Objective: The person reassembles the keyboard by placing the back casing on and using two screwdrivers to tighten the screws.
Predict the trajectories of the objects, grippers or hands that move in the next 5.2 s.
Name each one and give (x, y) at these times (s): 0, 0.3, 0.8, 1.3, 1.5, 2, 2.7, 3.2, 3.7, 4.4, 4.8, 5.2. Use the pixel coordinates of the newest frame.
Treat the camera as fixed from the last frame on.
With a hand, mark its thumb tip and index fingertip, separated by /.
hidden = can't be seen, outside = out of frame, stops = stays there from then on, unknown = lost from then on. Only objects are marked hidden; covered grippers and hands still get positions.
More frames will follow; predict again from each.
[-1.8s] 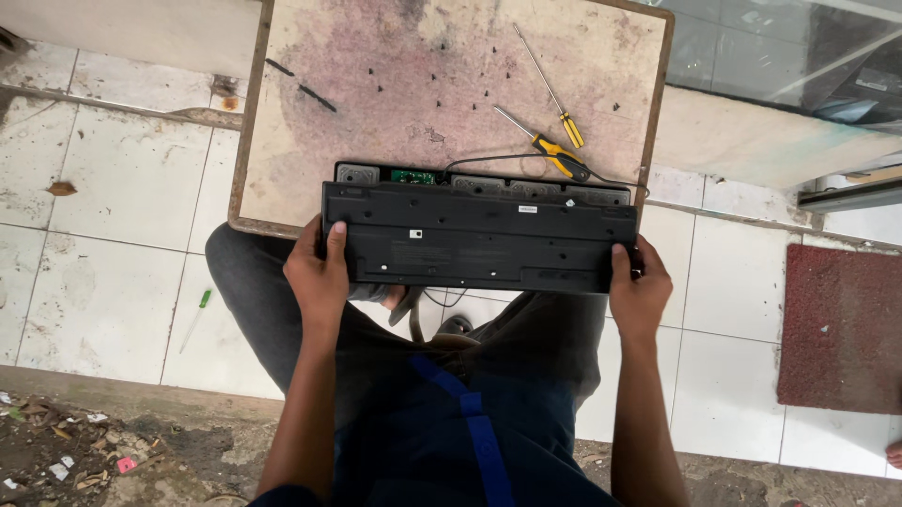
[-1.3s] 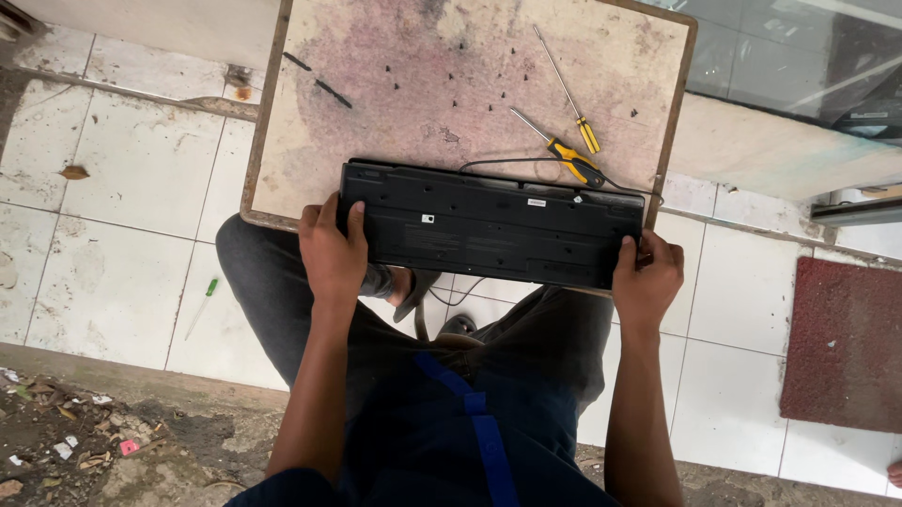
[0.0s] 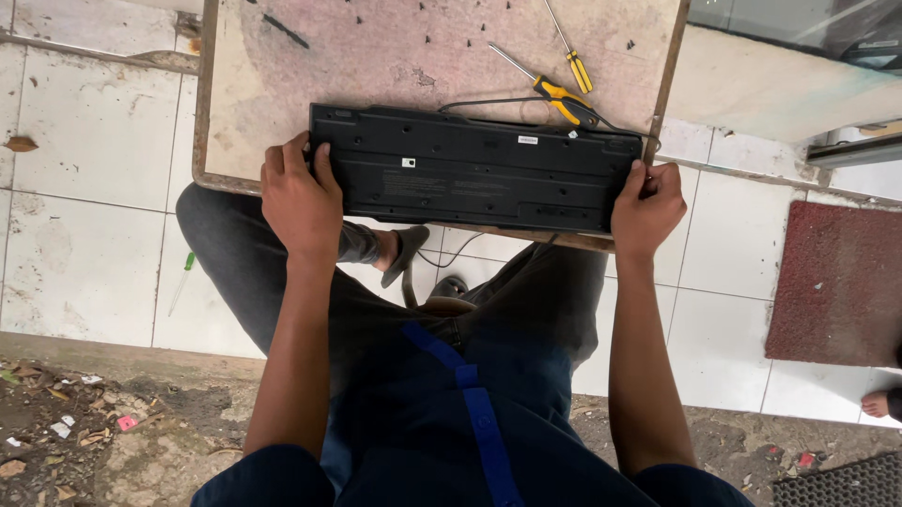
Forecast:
black keyboard back casing: (474, 170) (475, 173) (456, 155) (497, 127) (481, 191) (478, 175) (469, 171) (468, 172) (467, 170) (463, 171) stops
left hand: (322, 145)/(306, 140) (317, 154)/(302, 146) (215, 145)/(164, 105) (503, 58)/outside (516, 194)/(536, 153) (513, 243)/(558, 133) (511, 230)/(547, 136) (496, 209)/(503, 146) (431, 165)/(432, 111) (517, 203)/(533, 168) (535, 205)/(545, 170) (530, 207)/(542, 172)
right hand: (644, 165)/(646, 177) (645, 164)/(646, 171) (714, 198)/(686, 186) (680, 254)/(643, 212) (703, 215)/(687, 179) (643, 197)/(629, 207) (641, 192)/(645, 181) (632, 194)/(641, 179) (629, 202)/(633, 203) (632, 204)/(635, 205) outside/(889, 288) (715, 189)/(686, 225)

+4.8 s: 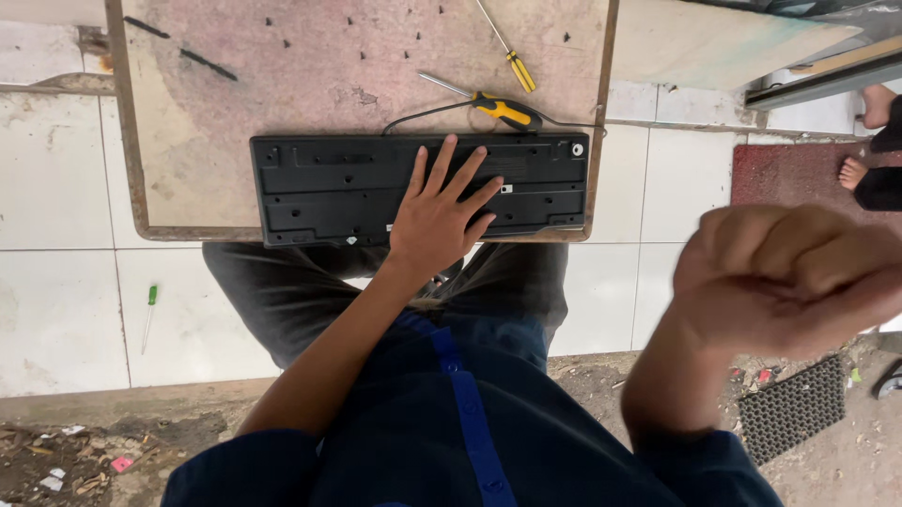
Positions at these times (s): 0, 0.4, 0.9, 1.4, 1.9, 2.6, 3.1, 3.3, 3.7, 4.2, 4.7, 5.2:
left hand: (496, 215)/(502, 180) (492, 217)/(499, 181) (502, 212)/(506, 171) (367, 149)/(347, 96) (352, 160)/(318, 101) (351, 153)/(314, 106) (347, 156)/(311, 107) (364, 153)/(324, 100) (440, 196)/(414, 140) (436, 192)/(411, 138) (342, 173)/(303, 126) (276, 145)/(225, 126)
right hand: outside/(807, 295) (662, 176)/(639, 212) (696, 145)/(650, 178) (563, 141)/(556, 134) (570, 144)/(561, 136) (565, 141)/(563, 128) (484, 181)/(516, 117) (458, 186)/(483, 130) (503, 203)/(544, 110) (438, 199)/(455, 144) (440, 204)/(454, 150) (583, 173)/(596, 163)

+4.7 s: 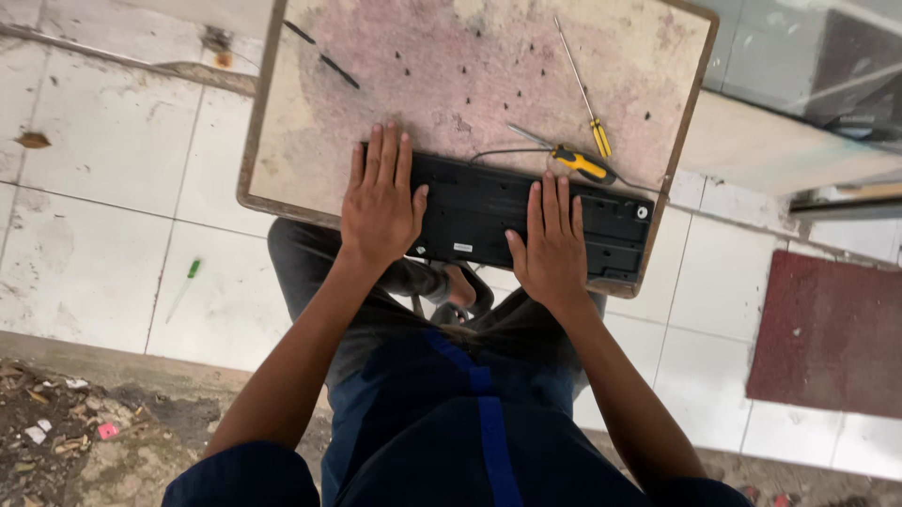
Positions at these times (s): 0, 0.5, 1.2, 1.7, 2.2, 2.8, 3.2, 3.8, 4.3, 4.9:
long thin yellow screwdriver: (592, 115) (592, 115) (592, 115) (592, 115) (587, 119) (601, 158) (569, 221) (570, 222) (567, 221) (526, 247)
small black screw: (397, 55) (397, 55) (397, 55) (397, 55) (397, 55) (397, 55) (397, 55) (393, 59) (389, 62) (382, 222)
left hand: (429, 183)/(408, 135) (372, 148)/(333, 124) (369, 136)/(362, 125) (374, 146)/(366, 132) (370, 141)/(359, 132) (376, 142)/(364, 133) (389, 115)/(378, 110) (388, 60)/(377, 49) (384, 71)/(365, 68) (376, 220)/(370, 212)
right hand: (507, 230)/(532, 185) (639, 234)/(652, 229) (640, 233)/(653, 227) (625, 162)/(639, 149) (584, 132)/(595, 126) (618, 164)/(620, 153) (588, 220)/(581, 218) (584, 224)/(579, 222) (581, 223)/(576, 220) (546, 247)/(540, 243)

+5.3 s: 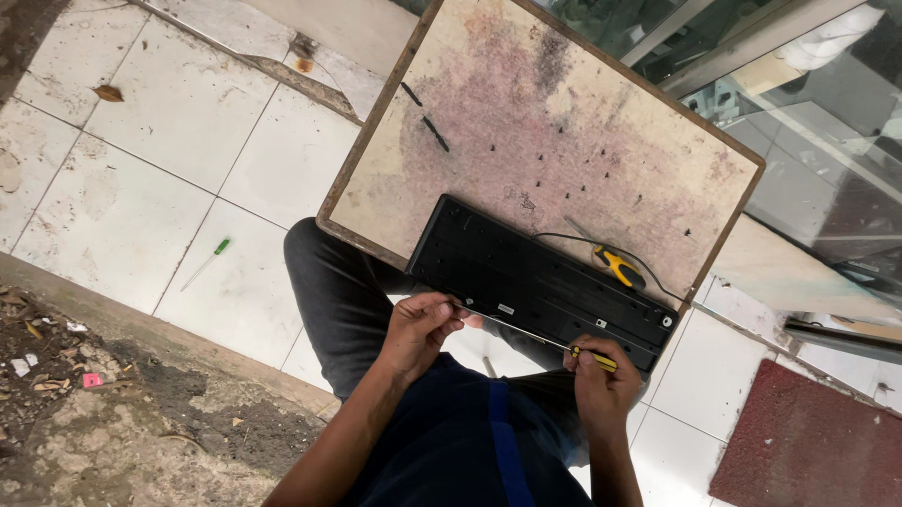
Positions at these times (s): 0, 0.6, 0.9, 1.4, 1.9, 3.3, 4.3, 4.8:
long thin yellow screwdriver: (564, 348) (581, 361) (582, 365) (589, 344) (583, 304) (585, 297) (659, 376) (665, 383)
small black screw: (458, 306) (476, 316) (499, 309) (507, 279) (485, 238) (502, 234) hidden hidden
left hand: (449, 309)/(452, 302) (469, 320)/(472, 314) (495, 312)/(498, 304) (508, 289)/(510, 276) (496, 303)/(491, 258) (449, 260)/(461, 236) (433, 221)/(421, 214) (429, 220)/(422, 212)
right hand: (582, 353)/(575, 350) (597, 370)/(593, 366) (595, 368)/(587, 371) (601, 354)/(598, 343) (599, 310)/(592, 300) (603, 302)/(601, 297) (652, 350)/(665, 346) (641, 352)/(654, 348)

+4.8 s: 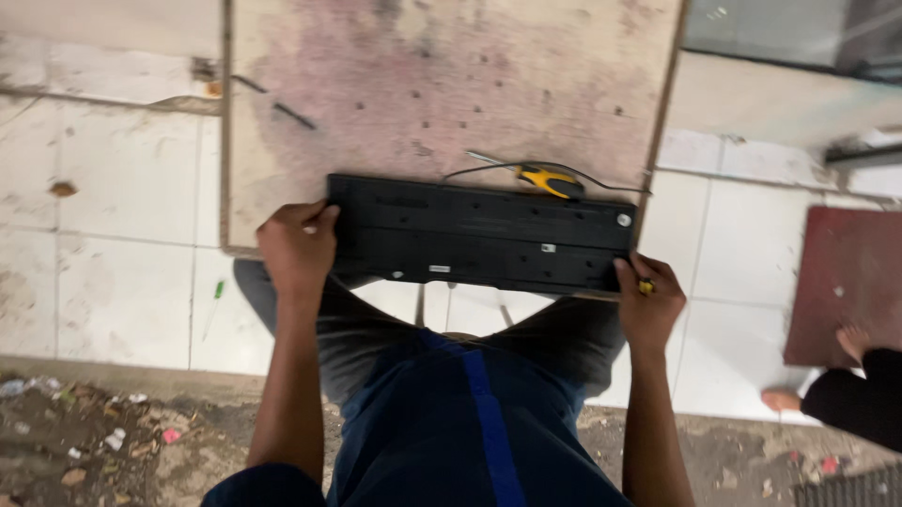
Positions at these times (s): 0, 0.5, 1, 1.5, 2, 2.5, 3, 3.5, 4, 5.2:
long thin yellow screwdriver: (644, 287) (653, 283) (653, 285) (657, 284) (654, 280) (637, 288) (626, 305) (472, 297) (488, 287) (479, 293)
small black screw: hidden hidden hidden hidden hidden hidden hidden (436, 246) (446, 249) (383, 228)
left hand: (330, 209)/(319, 203) (331, 204)/(315, 193) (338, 206)/(336, 179) (347, 203)/(341, 181) (338, 207)/(332, 178) (349, 223)/(363, 232) (350, 221)/(353, 207) (429, 243)/(431, 221) (449, 251)/(455, 232) (378, 230)/(387, 221)
right hand: (615, 262)/(629, 252) (622, 260)/(637, 253) (622, 260)/(634, 253) (626, 260)/(637, 255) (630, 256)/(641, 253) (620, 255)/(631, 247) (641, 263)/(618, 253) (427, 262)/(423, 244) (442, 254)/(432, 245) (519, 293)/(488, 297)

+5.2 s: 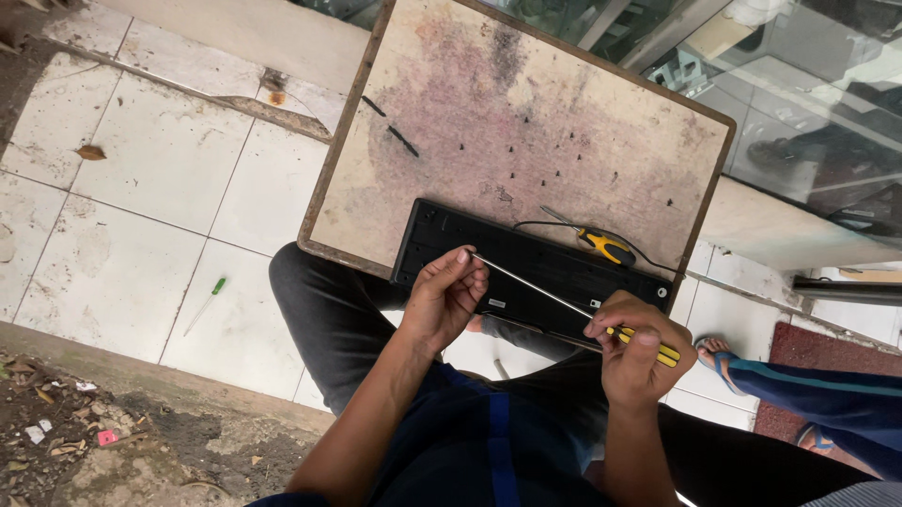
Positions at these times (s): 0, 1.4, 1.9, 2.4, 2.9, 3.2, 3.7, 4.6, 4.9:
black keyboard back casing: (531, 279) (531, 279) (526, 274) (522, 271) stops
long thin yellow screwdriver: (598, 321) (548, 288) (498, 231) (486, 222) (473, 230) (469, 237) (465, 244) (486, 224) (485, 229)
small black screw: (471, 253) (445, 218) (417, 209) (405, 208) (399, 207) (398, 208) hidden hidden hidden
left hand: (467, 255)/(475, 249) (446, 249)/(450, 237) (447, 268)/(438, 238) (447, 265)/(439, 239) (445, 266)/(440, 242) (445, 263)/(440, 241) (443, 262)/(439, 243) (424, 225)/(424, 213) (427, 222)/(434, 205)
right hand: (649, 324)/(598, 327) (553, 281)/(551, 288) (501, 217)/(503, 234) (483, 204)/(487, 221) (467, 214)/(473, 232) (462, 224)/(468, 238) (459, 231)/(465, 245) (484, 212)/(486, 227) (483, 218)/(486, 231)

